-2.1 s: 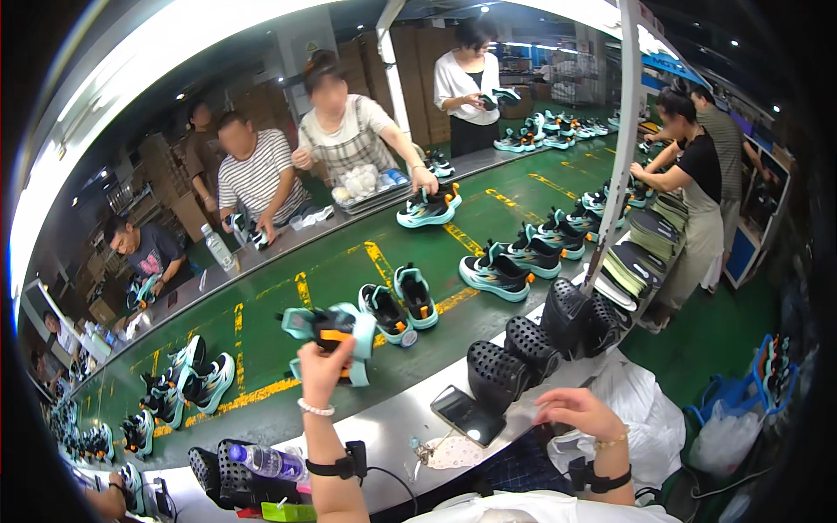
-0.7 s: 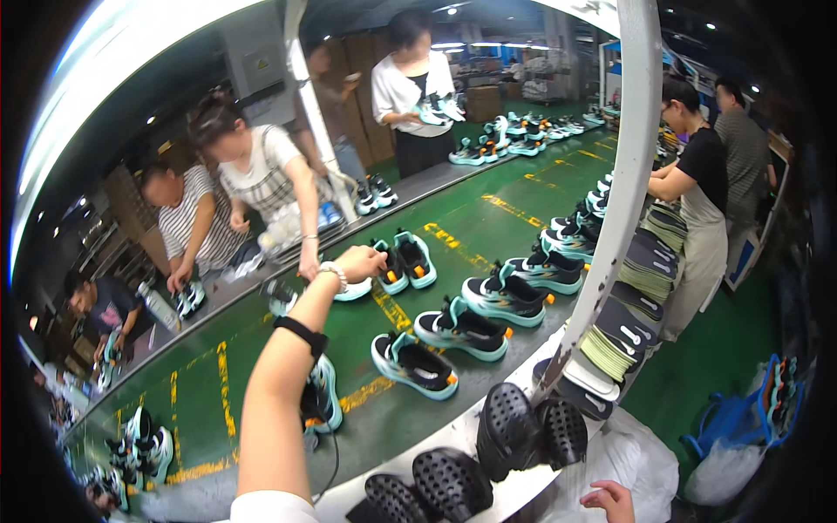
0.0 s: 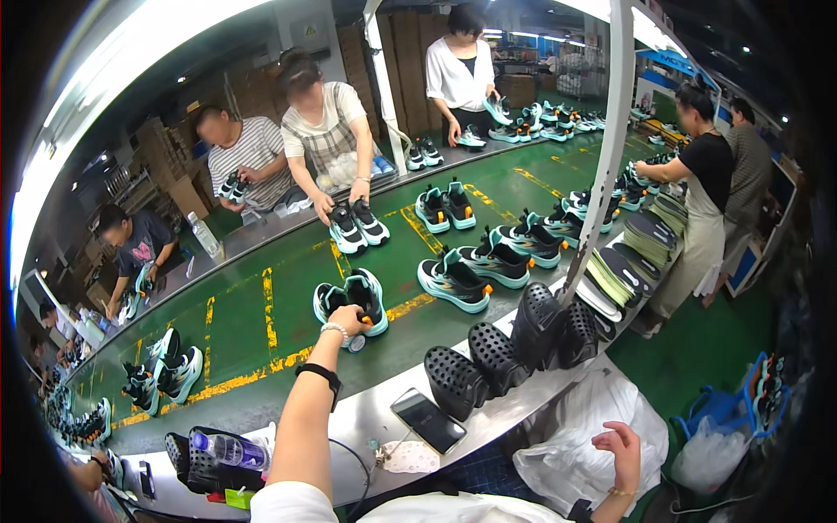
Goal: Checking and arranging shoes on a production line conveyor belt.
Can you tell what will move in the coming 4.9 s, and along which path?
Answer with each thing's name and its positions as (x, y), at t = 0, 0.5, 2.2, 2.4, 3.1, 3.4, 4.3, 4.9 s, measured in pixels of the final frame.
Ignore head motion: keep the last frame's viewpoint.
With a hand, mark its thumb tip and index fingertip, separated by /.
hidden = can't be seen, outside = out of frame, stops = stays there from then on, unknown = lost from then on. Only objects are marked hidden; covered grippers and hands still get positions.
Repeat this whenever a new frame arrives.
pair of black and mint sneakers with tag: (351, 305) (341, 318) (310, 331) stops
black and mint sneaker: (454, 284) (454, 284) (454, 284) (458, 279) (416, 306) (398, 316) (394, 343) (388, 331)
black and mint sneaker: (494, 263) (494, 263) (494, 263) (489, 270) (447, 298) (413, 310) stops
black perforated shoe insert: hidden hidden hidden hidden hidden (459, 371) (456, 359) (482, 362)
left hand: (367, 328)/(361, 314) (356, 346)/(345, 313) (461, 293)/(454, 256) (479, 282)/(469, 256) (454, 319)/(436, 308) (402, 301)/(398, 313) (393, 336)/(391, 335) (393, 325)/(393, 328)
right hand: (611, 432)/(604, 427) (611, 442)/(606, 436) (612, 435)/(608, 435) (608, 429)/(604, 430) (601, 428)/(597, 429) (577, 415)/(574, 413) (450, 371)/(475, 363) (471, 383)/(497, 374)

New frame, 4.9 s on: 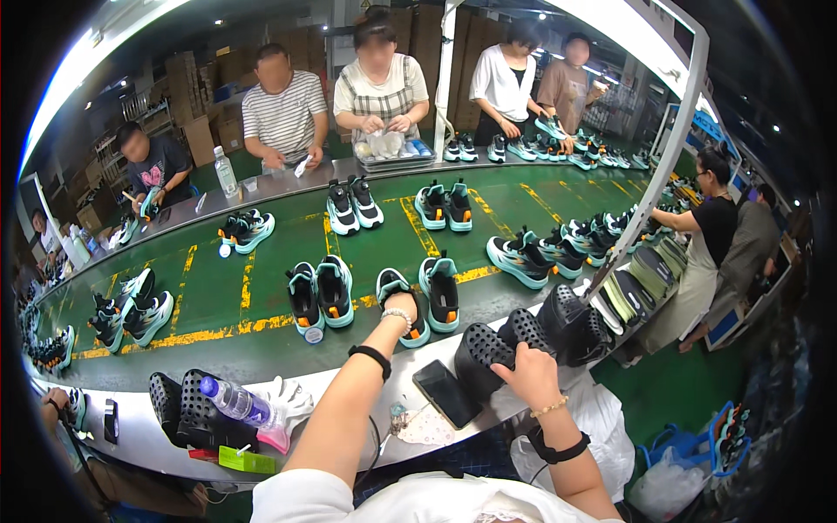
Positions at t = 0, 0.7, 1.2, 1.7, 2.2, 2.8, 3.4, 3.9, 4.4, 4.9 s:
pair of black and mint sneakers: (443, 207) (443, 207) (443, 207) (416, 200) (436, 209) (458, 266) (443, 270) (454, 264) (472, 266) (470, 270)
black and mint sneaker: (402, 306) (405, 308) (386, 308) (375, 309) (390, 308) (391, 309) (377, 305) (377, 305) (377, 305) (372, 294)
black and mint sneaker: (439, 293) (439, 293) (439, 293) (439, 293) (439, 293) (439, 293) (417, 299) (406, 285) stops
black perforated shoe insert: (487, 353) (461, 306) hidden hidden hidden hidden hidden hidden hidden hidden
left hand: (404, 302)/(401, 306) (404, 288)/(402, 297) (380, 291)/(376, 297) (397, 291)/(382, 283) (395, 307)/(385, 291) (386, 307)/(372, 287) (438, 317)/(428, 305) (442, 285)/(443, 253) (489, 272)/(497, 259) (422, 309)/(410, 284)
right hand: (492, 367)/(518, 361) (463, 320)/(491, 314) (385, 302)/(396, 302) (417, 223)/(424, 231) (435, 227)/(437, 214) (456, 273)/(469, 262) (386, 97)/(379, 97) (611, 310)/(607, 281) (654, 340)/(648, 335) (553, 339)/(568, 316)

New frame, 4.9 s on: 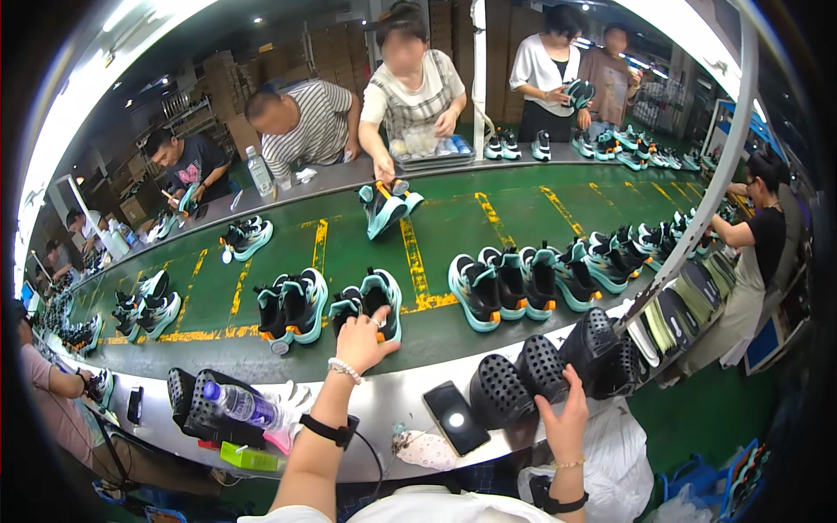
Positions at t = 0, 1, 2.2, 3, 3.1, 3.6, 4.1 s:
black and mint sneaker: (347, 314) (292, 317) (286, 317) (323, 330) (319, 332) (321, 327) (302, 325)
black and mint sneaker: (381, 305) (320, 295) (311, 307) (350, 310) (350, 313) (346, 306) (327, 308)
pair of black and mint sneakers with tag: (388, 207) (388, 207) (388, 207) (388, 207) (388, 207) (388, 207) (376, 288)
black perforated shoe insert: (543, 365) (543, 365) (531, 344) hidden hidden hidden hidden
left hand: (394, 338)/(384, 308) (337, 316)/(333, 294) (313, 333)/(312, 319) (354, 342)/(349, 335) (354, 343)/(348, 338) (349, 339)/(345, 334) (323, 338)/(317, 326)
right hand: (541, 398)/(568, 371) (543, 399)/(569, 371) (532, 381)/(556, 350) (345, 313)/(352, 307) (349, 306)/(353, 306) (331, 305)/(339, 302) (366, 320)/(370, 292)

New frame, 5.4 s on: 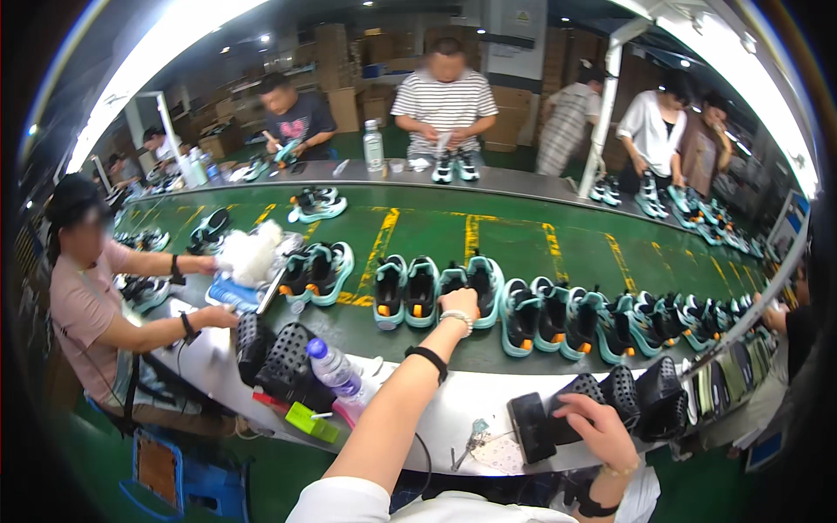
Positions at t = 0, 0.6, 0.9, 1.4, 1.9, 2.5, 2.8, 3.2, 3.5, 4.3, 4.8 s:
pair of black and mint sneakers: (534, 316) (534, 316) (534, 316) (534, 316) (534, 316) (558, 308) (584, 305) (606, 318) (617, 318) stops
black and mint sneaker: (579, 323) (579, 323) (579, 323) (579, 323) (579, 323) (579, 323) (579, 323) (579, 323) (589, 319) (574, 324) (553, 324)
left hand: (470, 304)/(468, 303) (491, 329)/(483, 323) (453, 405)/(460, 394) (371, 410)/(405, 404) (494, 316)/(484, 305) (524, 312)/(517, 293) (570, 332)/(571, 312) (575, 344)/(582, 318) (587, 354)/(604, 323) (588, 327)/(584, 321) (567, 323)/(562, 319)
right hand: (569, 419)/(564, 402) (623, 435)/(614, 419) (612, 433)/(604, 416) (627, 438)/(624, 422) (675, 479)/(677, 467) (669, 463)/(669, 454) (653, 445)/(653, 438) (698, 421)/(712, 418) (687, 421)/(698, 420) (653, 416)/(662, 413) (612, 415)/(630, 420)

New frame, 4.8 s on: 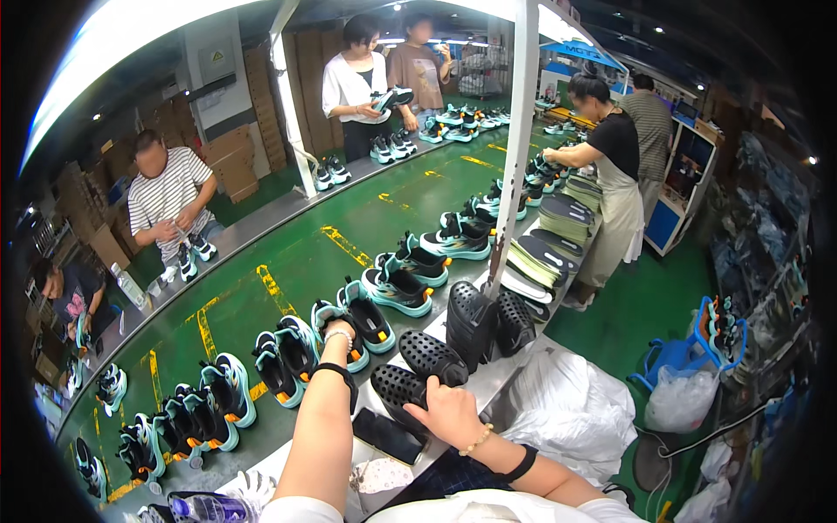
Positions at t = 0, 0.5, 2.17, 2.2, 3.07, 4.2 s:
black and mint sneaker: (339, 335) (343, 340) (324, 342) (320, 342) (329, 326) (322, 350)
black and mint sneaker: (366, 316) (366, 316) (366, 316) (366, 316) (365, 320) (337, 351)
black perforated shoe insert: (432, 356) (432, 356) (432, 356) (432, 356) (465, 330) (466, 342)
left hand: (346, 328)/(341, 326) (357, 357)/(354, 356) (324, 335)/(311, 333) (318, 341)/(301, 334) (358, 312)/(356, 316) (339, 341)/(336, 345)
right hand: (406, 407)/(433, 395) (415, 396)/(442, 384) (318, 358)/(322, 356) (305, 366)/(310, 360) (454, 363)/(468, 333) (441, 365)/(454, 335)

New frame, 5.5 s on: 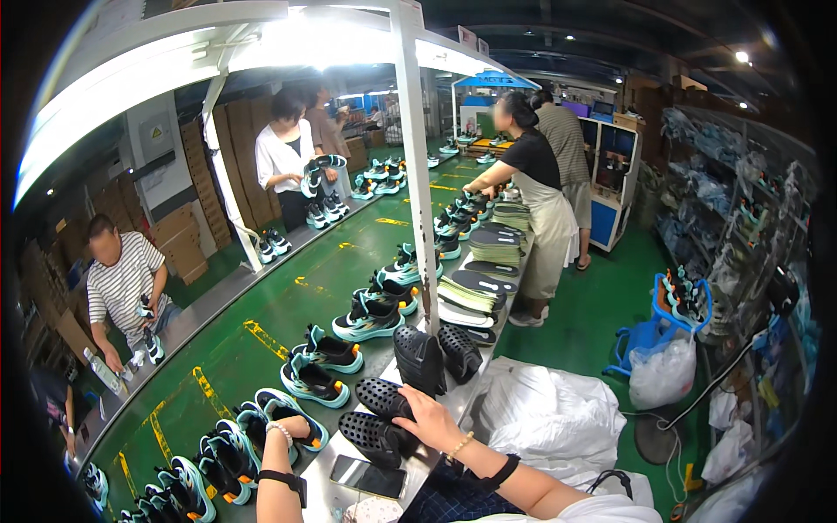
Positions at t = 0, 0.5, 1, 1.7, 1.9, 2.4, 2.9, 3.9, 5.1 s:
black and mint sneaker: (264, 430) (238, 443) (246, 442) (247, 434) (237, 433) (239, 447) stops
black and mint sneaker: (293, 418) (277, 424) (278, 422) (274, 417) (263, 417) (258, 428) stops
black and mint sneaker: (314, 382) (314, 382) (314, 382) (314, 382) (314, 382) (295, 399) (290, 415) (296, 408) (278, 423)
black perforated shoe insert: (386, 399) (314, 389) hidden hidden hidden hidden hidden hidden hidden
black perforated shoe insert: hidden hidden hidden hidden hidden (361, 428) (361, 428) (369, 421) (288, 423)
left hand: (296, 440)/(294, 441) (291, 451)/(279, 436) (293, 452)/(282, 443) (284, 449)/(267, 437) (264, 438)/(256, 428) (307, 407)/(308, 405) (296, 407)/(293, 406) (316, 412)/(315, 416) (304, 440)/(294, 431)
right hand: (388, 422)/(395, 392) (327, 416)/(335, 386) (270, 427)/(275, 421) (261, 430)/(262, 421) (283, 448)/(277, 430) (376, 437)/(373, 423) (387, 442)/(383, 436) (395, 426)/(401, 402) (279, 417)/(288, 406)

